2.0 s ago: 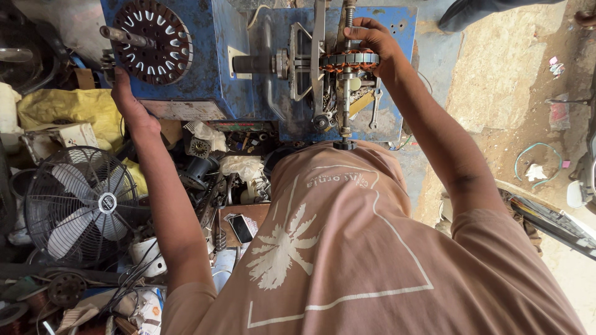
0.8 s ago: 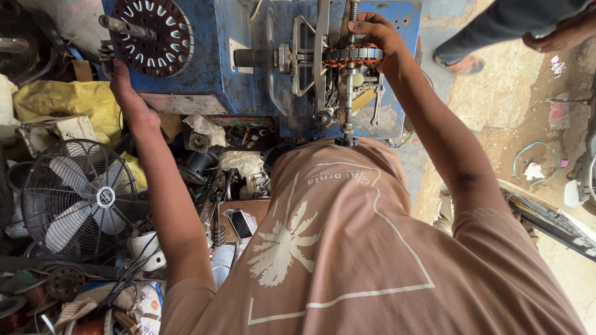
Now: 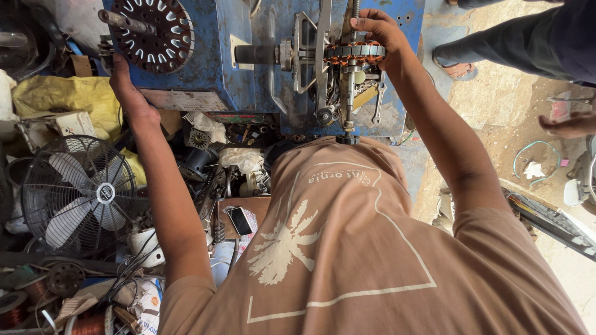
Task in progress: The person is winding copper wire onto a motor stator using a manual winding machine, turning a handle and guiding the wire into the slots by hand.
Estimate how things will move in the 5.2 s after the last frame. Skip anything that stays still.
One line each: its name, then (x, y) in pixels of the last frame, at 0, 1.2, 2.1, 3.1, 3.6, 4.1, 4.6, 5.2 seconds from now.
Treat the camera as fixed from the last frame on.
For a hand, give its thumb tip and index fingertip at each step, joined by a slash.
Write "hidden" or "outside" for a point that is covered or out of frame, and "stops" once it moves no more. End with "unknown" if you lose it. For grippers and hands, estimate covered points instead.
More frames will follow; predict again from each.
copper-wound motor stator: (356, 52) (356, 53) (360, 60) (359, 61) (368, 55) (383, 63) (373, 58) (377, 58)
left hand: (117, 59)/(125, 46) (119, 62)/(128, 49) (132, 66)/(136, 60) (126, 71)/(133, 69) (380, 77)/(379, 48) (375, 33)/(380, 18) (348, 61)/(345, 57) (370, 32)/(356, 31)
right hand: (355, 25)/(362, 15) (354, 26)/(361, 16) (358, 28)/(364, 17) (374, 33)/(393, 19) (354, 54)/(375, 39) (372, 69)/(381, 58) (382, 65)/(391, 46) (402, 34)/(383, 37)

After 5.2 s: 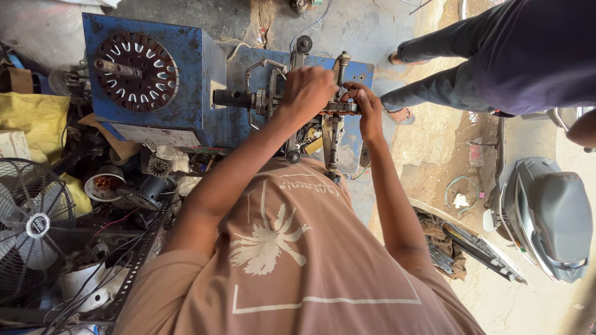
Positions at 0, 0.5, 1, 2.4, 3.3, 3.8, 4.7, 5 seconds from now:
copper-wound motor stator: (343, 107) (334, 105) (346, 108) (343, 104) (322, 105) stops
left hand: (336, 87)/(325, 85) (329, 132)/(333, 119) (320, 103)/(312, 109) (325, 60)/(318, 64) (331, 58)/(325, 59) (333, 63)/(340, 59) (336, 67)/(341, 63) unknown
right hand: (362, 91)/(347, 91) (347, 93)/(344, 100) (333, 128)/(333, 114) (362, 90)/(360, 96) (328, 105)/(321, 97) (326, 109)/(316, 102) (322, 110)/(328, 98) (323, 102)/(322, 93)

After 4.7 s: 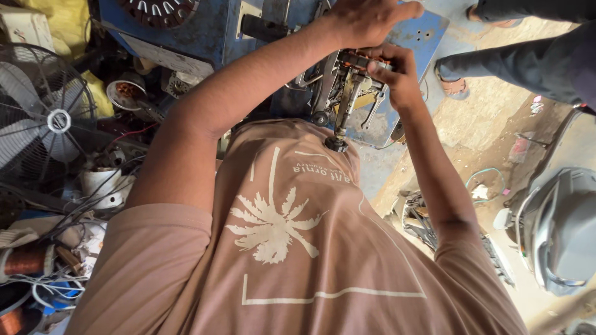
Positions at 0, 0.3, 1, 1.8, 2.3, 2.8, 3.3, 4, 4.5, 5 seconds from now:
copper-wound motor stator: (365, 63) (365, 58) (371, 57) (361, 55) (357, 51) (363, 48) (355, 50) (351, 44) (369, 50) (361, 45)
right hand: (370, 68)/(381, 55) (374, 58)/(375, 47) (413, 44)/(393, 40) (369, 56)/(369, 53) (386, 45)/(383, 35) (411, 23)/(387, 24) (362, 53)/(357, 48) (360, 43)/(360, 46) (448, 25)/(429, 19) (419, 9)/(397, 15)

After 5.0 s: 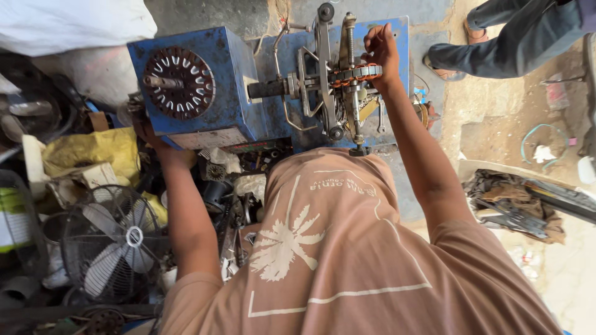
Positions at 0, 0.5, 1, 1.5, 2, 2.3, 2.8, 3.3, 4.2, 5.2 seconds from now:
left hand: (149, 109)/(156, 110) (148, 152)/(139, 156) (274, 144)/(273, 138) (277, 141)/(275, 135) (245, 141)/(246, 141) (138, 140)/(136, 136) (136, 106)/(142, 95) (137, 107)/(145, 97) (140, 110)/(150, 99) (143, 115)/(152, 106)
right hand: (389, 27)/(374, 40) (365, 36)/(365, 42) (359, 38)/(347, 42) (342, 48)/(344, 41) (342, 48)/(340, 48) (341, 48)/(339, 51) (344, 47)/(341, 48) (346, 47)/(342, 49) (345, 50)/(343, 49) (343, 53)/(343, 50)

